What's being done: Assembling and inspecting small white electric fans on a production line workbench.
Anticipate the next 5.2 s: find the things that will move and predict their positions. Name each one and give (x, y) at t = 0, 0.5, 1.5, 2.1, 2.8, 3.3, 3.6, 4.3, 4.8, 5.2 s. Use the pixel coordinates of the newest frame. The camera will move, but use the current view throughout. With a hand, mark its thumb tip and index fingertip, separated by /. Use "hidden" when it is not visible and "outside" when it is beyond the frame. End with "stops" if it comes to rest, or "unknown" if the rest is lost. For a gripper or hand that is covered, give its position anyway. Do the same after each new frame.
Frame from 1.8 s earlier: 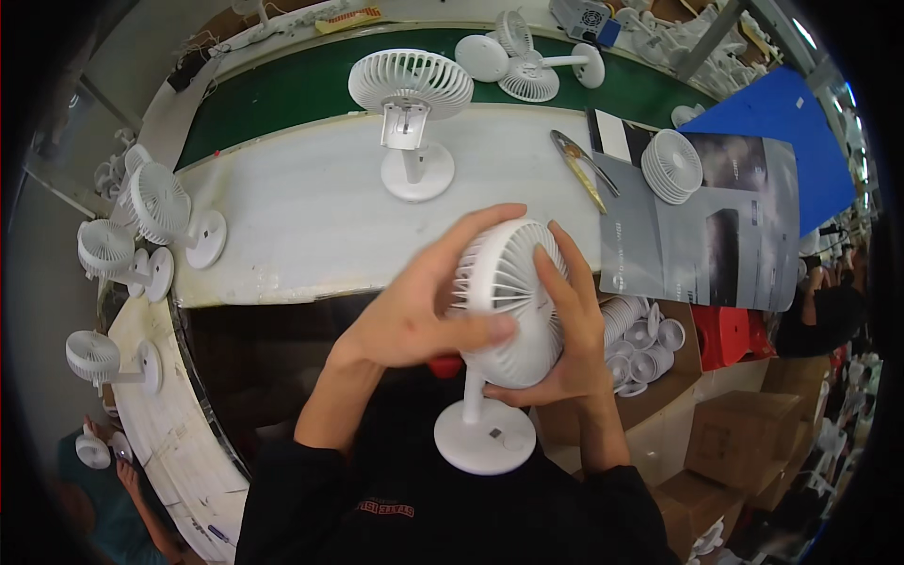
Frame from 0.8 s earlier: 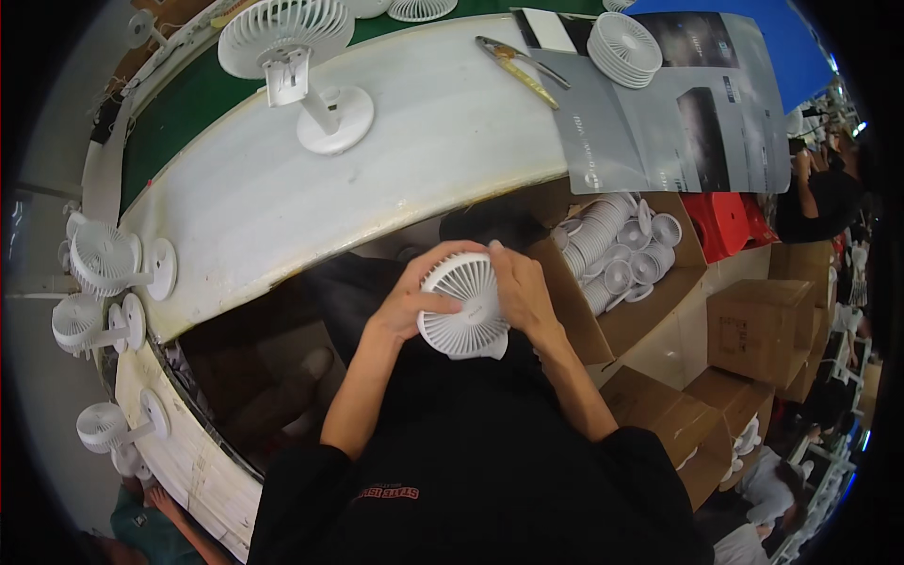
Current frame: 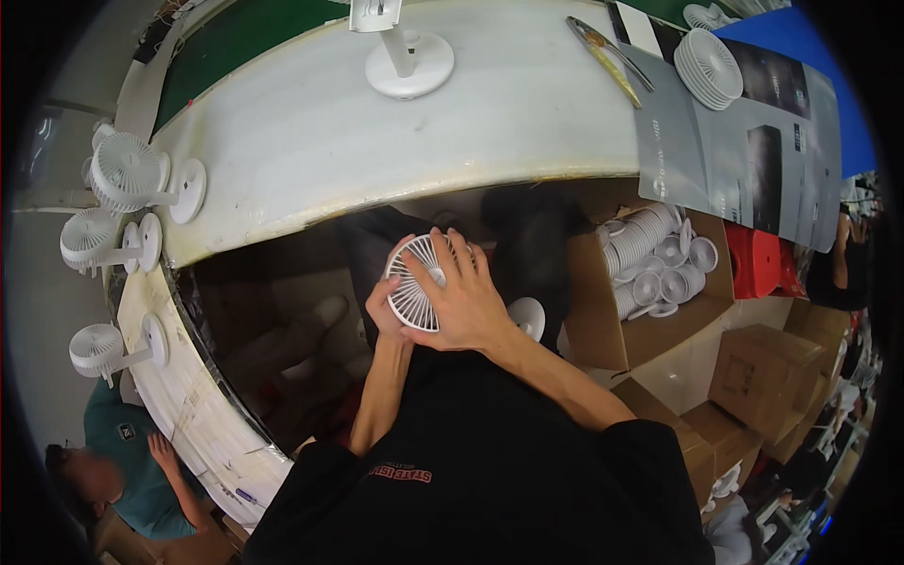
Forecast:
white desk fan: (431, 285) (395, 282) (147, 408) (139, 409) stops
white desk fan: (393, 31) (393, 31) (393, 31) outside (357, 75) (337, 50) (302, 55) (481, 204) (486, 222) (553, 215)
round white fan grille: hidden hidden (536, 70) (535, 70) (526, 67) (525, 68) (542, 85) (507, 178) (549, 167) (627, 144)
left hand: (391, 278)/(412, 239) (340, 323)/(344, 213) (110, 399)/(101, 416) (435, 37)/(399, 22) (378, 113)/(364, 81) (343, 61)/(293, 31) (300, 57)/(231, 18) (493, 234)/(456, 99) (552, 273)/(486, 60) (638, 273)/(513, 63)
right hand: (408, 329)/(409, 256) (526, 227)/(542, 167) (559, 87)/(566, 62) (530, 110)/(559, 63) (495, 95)/(545, 51) (491, 95)/(544, 52) (513, 126)/(565, 60) (481, 268)/(506, 116) (513, 300)/(540, 105) (595, 329)/(557, 122)

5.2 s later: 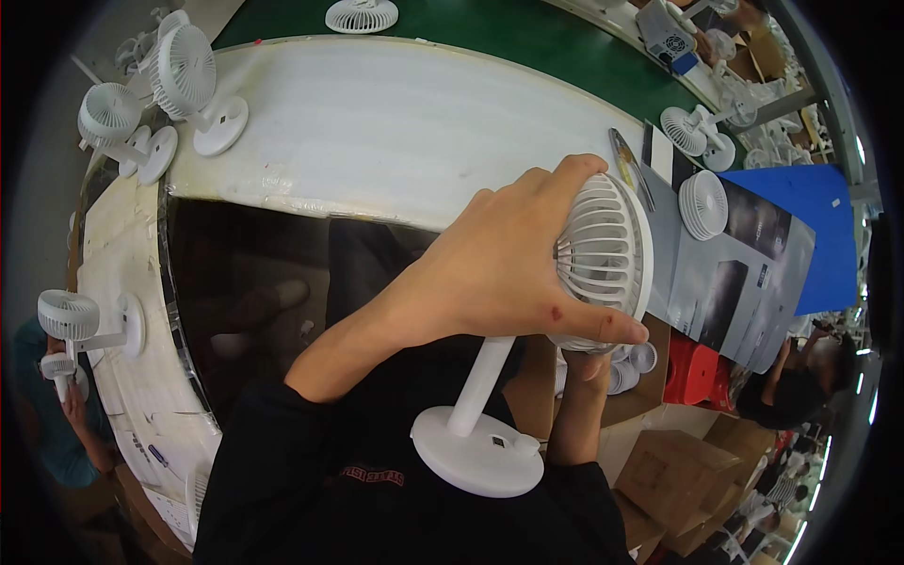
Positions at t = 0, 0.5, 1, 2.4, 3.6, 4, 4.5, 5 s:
white desk fan: (576, 290) (581, 291) (566, 308) (533, 308) (421, 306) (422, 314) (189, 229) (91, 229)
round white fan grille: (638, 257) (640, 262) (626, 277) (548, 322) (425, 304) (425, 311) (152, 239) hidden
left hand: (628, 343)/(586, 170) (624, 344)/(586, 177) (610, 350)/(601, 188) (534, 346)/(574, 273) (396, 290)/(433, 253) (407, 308)/(432, 262) (110, 310)/(82, 188) (64, 194)/(48, 198)
right hand: (573, 381)/(585, 219) (573, 394)/(598, 208) (551, 414)/(600, 213) (604, 290)/(557, 290) (396, 350)/(411, 275) (396, 352)/(421, 282) (570, 192)/(570, 189) (561, 205)/(560, 206)

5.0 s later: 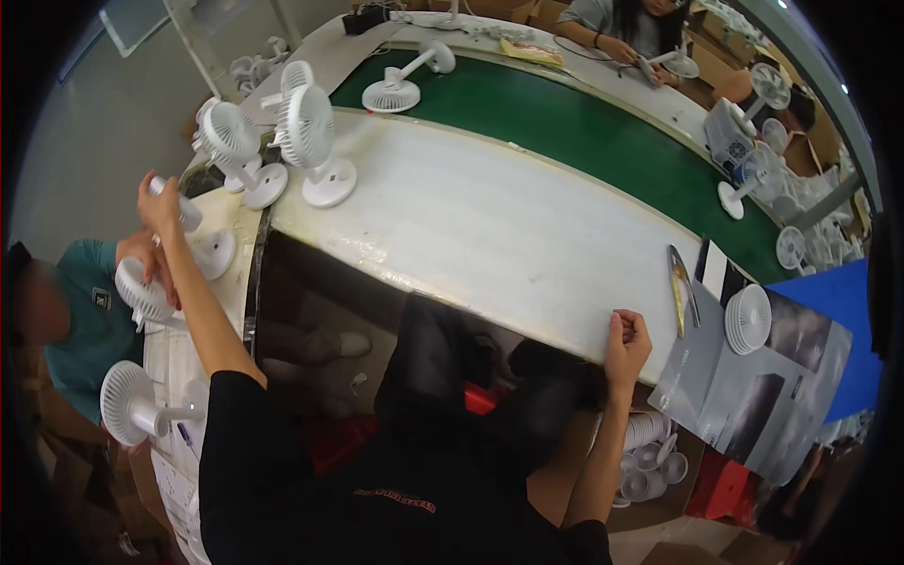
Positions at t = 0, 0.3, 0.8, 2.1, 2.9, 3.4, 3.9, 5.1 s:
white desk fan: (401, 85) (401, 85) (401, 85) (533, 146) (498, 158) (491, 156) (463, 149) (512, 366)
round white fan grille: hidden hidden hidden (752, 316) (626, 294) (605, 297) (593, 289) (567, 372)
left hand: (169, 179)/(152, 173) (176, 171)/(157, 159) (353, 105)/(344, 98) (524, 125)/(554, 120) (531, 97)/(512, 80) (544, 77)/(509, 90) (461, 150)/(463, 112) (536, 308)/(550, 301)
right hand: (615, 316)/(614, 316) (599, 318)/(602, 319) (580, 325)/(592, 323) (736, 349)/(745, 335) (632, 301)/(659, 280) (584, 333)/(619, 289) (568, 320)/(602, 265) (517, 416)/(599, 348)

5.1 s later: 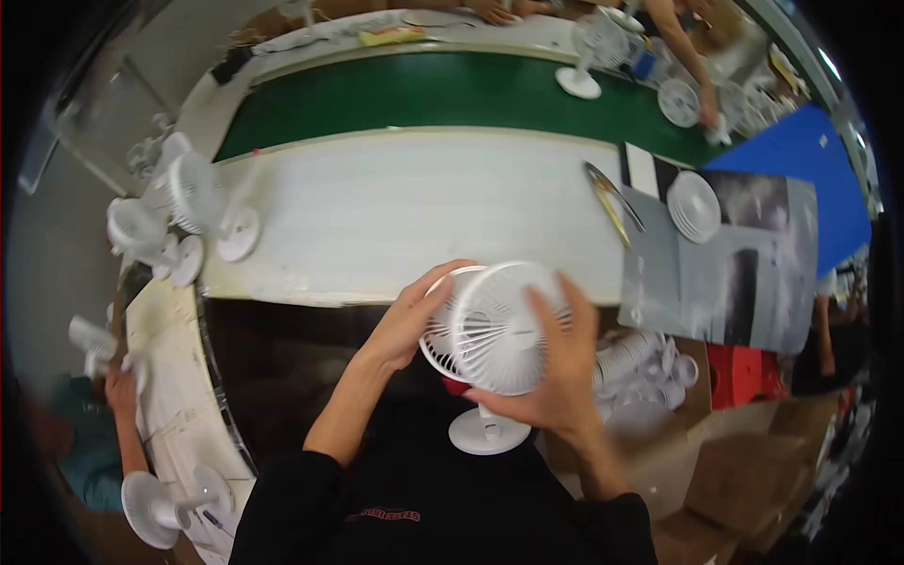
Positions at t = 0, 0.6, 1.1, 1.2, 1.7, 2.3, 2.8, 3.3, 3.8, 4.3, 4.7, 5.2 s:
white desk fan: (469, 339) (513, 346) (543, 338) (552, 333) (577, 330) (571, 339) (528, 350) (525, 333) (513, 338) (515, 409) (489, 385) (427, 375)
round white fan grille: (511, 328) (522, 330) (573, 312) (583, 306) (602, 298) (589, 311) (554, 347) (547, 338) (536, 344) (524, 416) (495, 385) (425, 374)
left hand: (457, 276)/(475, 264) (481, 271)/(508, 267) (542, 389)/(537, 239) (552, 379)/(534, 240) (581, 379)/(546, 240) (581, 392)/(551, 250) (500, 442)/(547, 240) (538, 375)/(542, 253) (521, 381)/(539, 304) (515, 428)/(546, 376) (495, 393)/(516, 342) (393, 355)/(422, 328)
right hand: (482, 388)/(533, 292) (489, 383)/(539, 290) (538, 399)/(569, 264) (546, 393)/(570, 269) (575, 424)/(584, 275) unknown

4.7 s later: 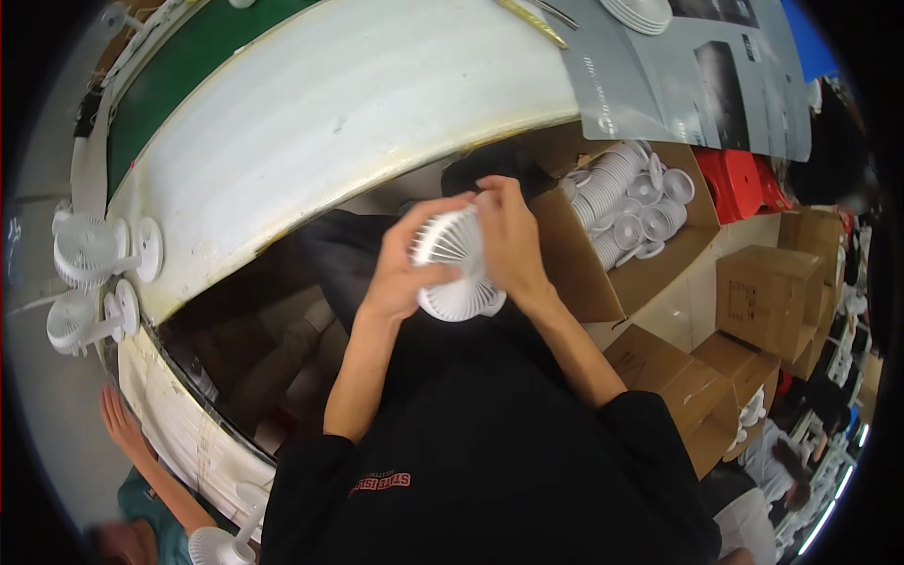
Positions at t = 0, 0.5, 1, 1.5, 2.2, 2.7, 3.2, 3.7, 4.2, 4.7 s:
white desk fan: (458, 264) (388, 280) (401, 299) (408, 276) (124, 434) stops
white desk fan: outside outside outside outside outside outside outside (246, 12) (204, 9) (193, 82)
round white fan grille: (458, 264) (381, 281) (392, 296) (393, 277) hidden hidden hidden hidden hidden hidden
round white fan grille: hidden hidden hidden hidden hidden (636, 1) (577, 17) (483, 82) (481, 75) (470, 84)
yellow-handled pliers: (537, 17) (537, 17) (537, 17) (537, 17) (537, 17) (537, 17) (537, 17) (537, 17) (537, 17) outside
left hand: (459, 275)/(461, 202) (338, 277)/(360, 232) (363, 299)/(372, 248) (374, 293)/(371, 215) (96, 440)/(103, 468) (74, 394)/(71, 402) (248, 42)/(247, 8) (255, 14)/outside (173, 20)/outside (158, 79)/(173, 73)
right hand: (470, 204)/(475, 191) (378, 335)/(355, 255) (387, 347)/(375, 264) (408, 333)/(380, 249) (474, 56)/(490, 70) (634, 35)/(648, 24) outside (503, 53)/(489, 29) (492, 55)/(487, 32) (513, 22)/outside

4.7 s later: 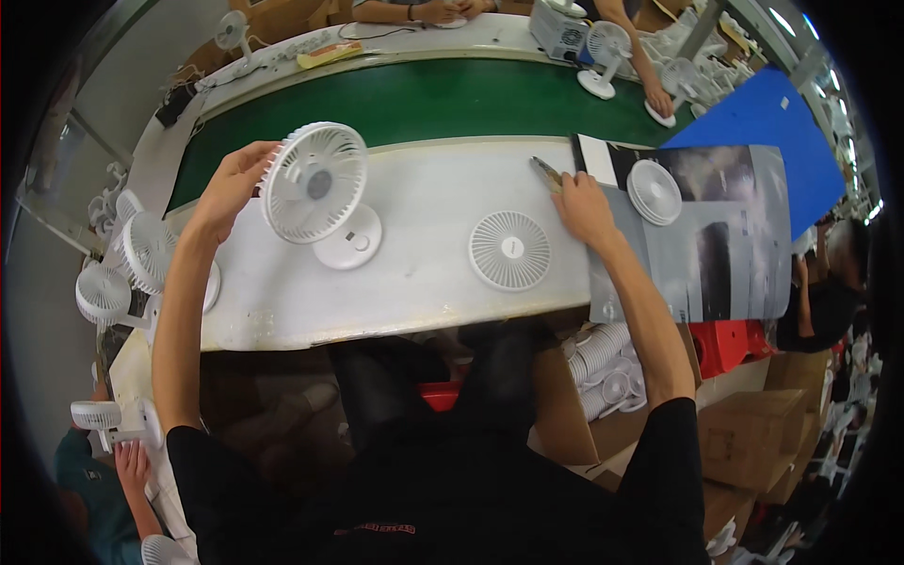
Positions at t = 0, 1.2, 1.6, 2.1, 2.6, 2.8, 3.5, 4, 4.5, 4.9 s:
white desk fan: (319, 192) (301, 227) (425, 351) (459, 359) (479, 358) (515, 345) (520, 363) (446, 384) (501, 410) (497, 420)
round white fan grille: (510, 250) (495, 276) (485, 308) (470, 327) (542, 302) (581, 281) (586, 301) (465, 353) (503, 415) (509, 413)
left hand: (278, 156)/(290, 155) (298, 214)/(237, 172) (387, 309)/(387, 278) (478, 365)/(440, 280) (522, 389)/(492, 247) (547, 369)/(489, 240) (569, 395)/(501, 264) (459, 377)/(461, 291) (496, 442)/(515, 394) (500, 443)/(534, 370)
right hand: (556, 202)/(564, 180) (486, 329)/(490, 247) (467, 384)/(496, 268) (454, 394)/(476, 291) (499, 382)/(515, 259) (553, 370)/(531, 276) (556, 417)/(535, 290) (457, 416)/(461, 327) (546, 382)/(515, 395) (527, 370)/(510, 386)

